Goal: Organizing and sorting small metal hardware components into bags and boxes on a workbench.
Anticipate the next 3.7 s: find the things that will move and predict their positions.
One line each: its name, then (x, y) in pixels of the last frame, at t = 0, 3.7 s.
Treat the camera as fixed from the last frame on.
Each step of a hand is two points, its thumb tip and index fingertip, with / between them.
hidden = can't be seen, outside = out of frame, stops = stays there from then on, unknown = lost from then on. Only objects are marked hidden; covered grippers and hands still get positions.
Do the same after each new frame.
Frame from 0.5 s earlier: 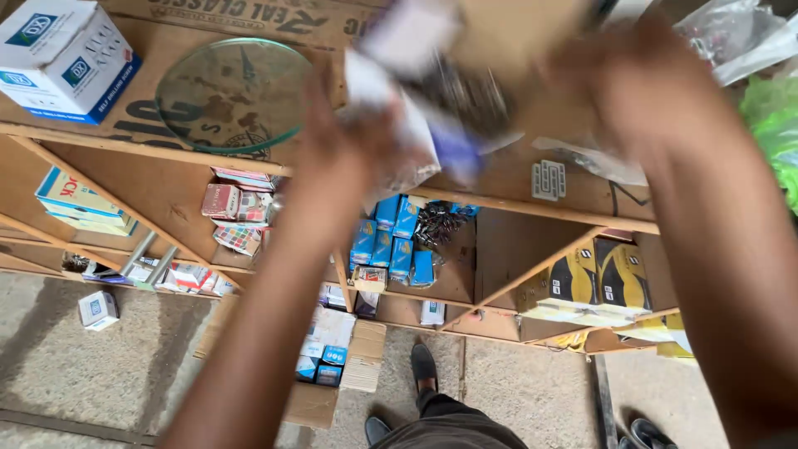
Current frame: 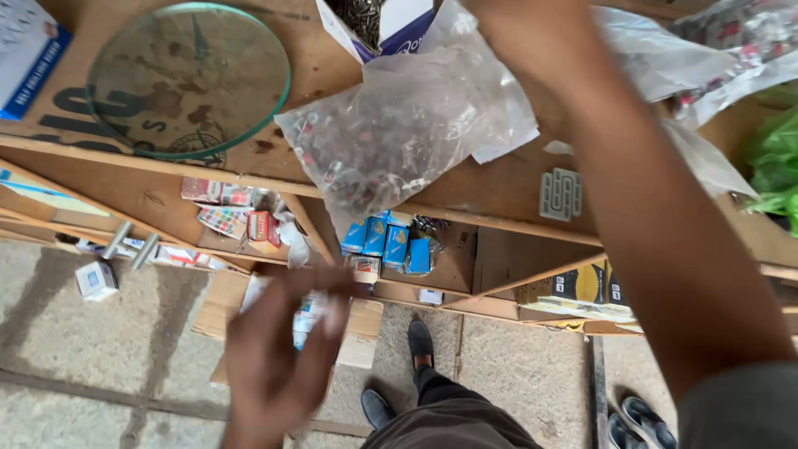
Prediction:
left hand: (329, 296)/(335, 265) (360, 318)/(354, 297)
right hand: (480, 10)/(477, 13) (482, 59)/(493, 28)

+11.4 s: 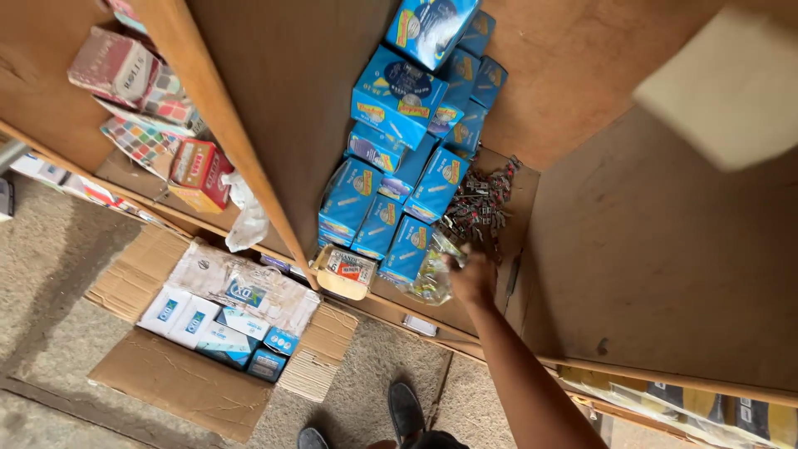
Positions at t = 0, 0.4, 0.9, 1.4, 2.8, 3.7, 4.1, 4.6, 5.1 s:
small clear bag with yellow-green print: (435, 271) (480, 282) (392, 256) (368, 184) (365, 177) (372, 181) stops
right hand: (443, 259)/(455, 256) (501, 295)/(502, 295) (464, 330)/(472, 314) (439, 277)/(461, 247) (448, 253)/(441, 227) (455, 233)/(447, 227) (467, 259)/(463, 252) (419, 262)/(427, 238) (429, 281)/(444, 263)

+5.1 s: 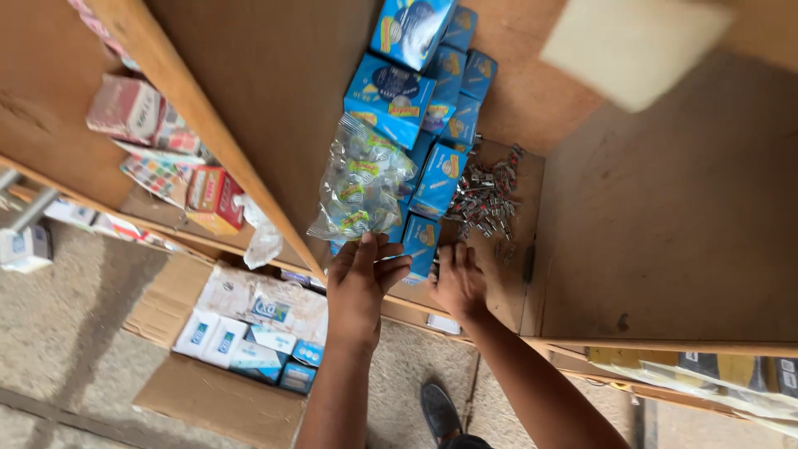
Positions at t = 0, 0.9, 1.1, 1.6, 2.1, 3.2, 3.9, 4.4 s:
small clear bag with yellow-green print: (360, 182) (381, 221) stops
handful of small metal clips: hidden (489, 283) (486, 305) (413, 371) (428, 373) (411, 348) (408, 363) (410, 412)
left hand: (368, 233)/(386, 237) (389, 262)/(411, 278) (417, 282)/(432, 290) (403, 335)/(416, 347) (408, 341)/(431, 352) (394, 324)/(410, 326) (391, 340)/(408, 341) (393, 383)/(417, 385)
right hand: (433, 271)/(445, 253) (502, 258)/(490, 264) (509, 284)/(477, 289) (437, 259)/(449, 241) (495, 242)/(489, 240) (440, 300)/(443, 268) (500, 229)/(505, 229) (507, 209)/(504, 212)

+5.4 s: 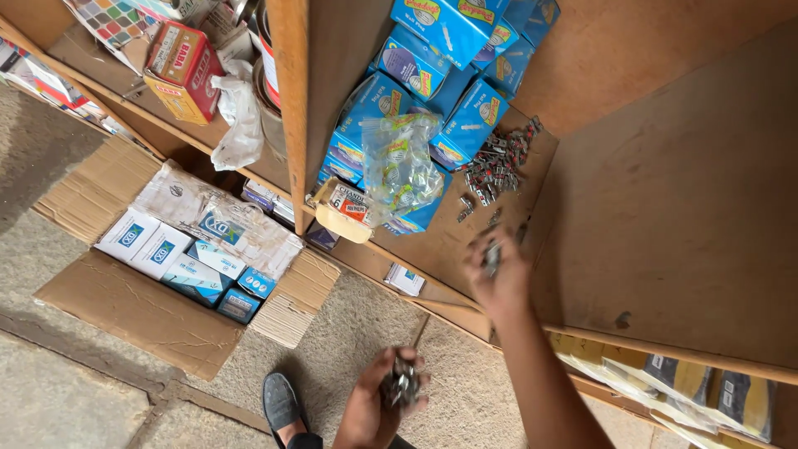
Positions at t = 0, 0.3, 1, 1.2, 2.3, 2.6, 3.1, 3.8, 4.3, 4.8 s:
handful of small metal clips: (400, 383) (400, 350) (392, 378) (392, 395) (383, 419) (387, 420) (386, 423) (391, 424) (394, 418) (396, 424)
left hand: (391, 352)/(413, 357) (392, 311)/(426, 315) (377, 343)/(405, 350) (379, 356)/(405, 363) (371, 380)/(396, 387) (375, 381)/(400, 391) (373, 386)/(399, 394) (380, 387)/(405, 398) (383, 378)/(410, 391) (383, 392)/(410, 404)
right hand: (501, 237)/(492, 249) (390, 347)/(399, 336) (469, 207)/(465, 178) (494, 214)/(493, 202) (471, 176)/(474, 156) (477, 188)/(476, 168) (526, 150)/(527, 145) (478, 155)/(488, 156) (538, 141)/(526, 139) (510, 127)/(508, 129)

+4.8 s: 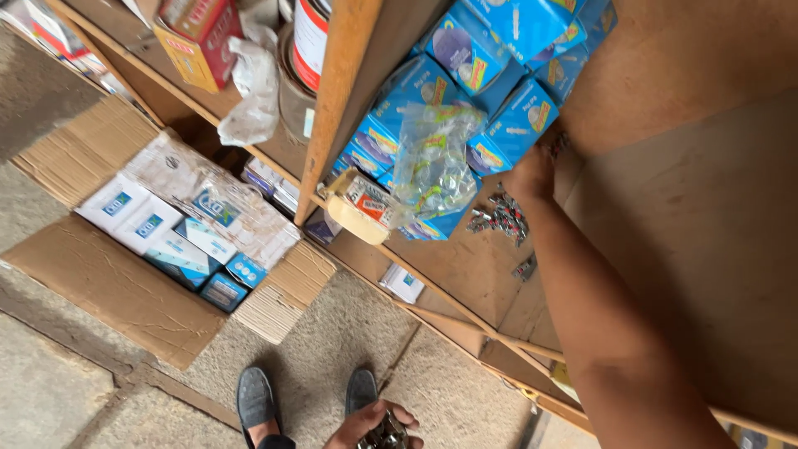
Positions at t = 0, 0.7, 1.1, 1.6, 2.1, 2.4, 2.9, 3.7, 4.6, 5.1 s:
handful of small metal clips: (385, 435) (386, 447) (390, 448) (383, 447) (420, 372) (463, 374) (458, 373) (393, 390) (391, 396) (396, 406)
left hand: (376, 401)/(402, 415) (374, 415)/(402, 437) (378, 419)/(405, 439) (375, 417)/(401, 438) (405, 336)/(434, 340) (430, 327)/(459, 325) (423, 327)/(449, 321) (365, 348)/(394, 347) (364, 356)/(395, 358) (370, 366)/(401, 366)
right hand: (534, 147)/(530, 148) (557, 149)/(554, 147) (554, 134)/(547, 142) (524, 140)/(523, 139) (533, 309)/(508, 314) (454, 370)/(466, 364) (509, 376)/(495, 331) (500, 188)/(510, 185) (546, 164)/(539, 166) (535, 156)/(535, 157)

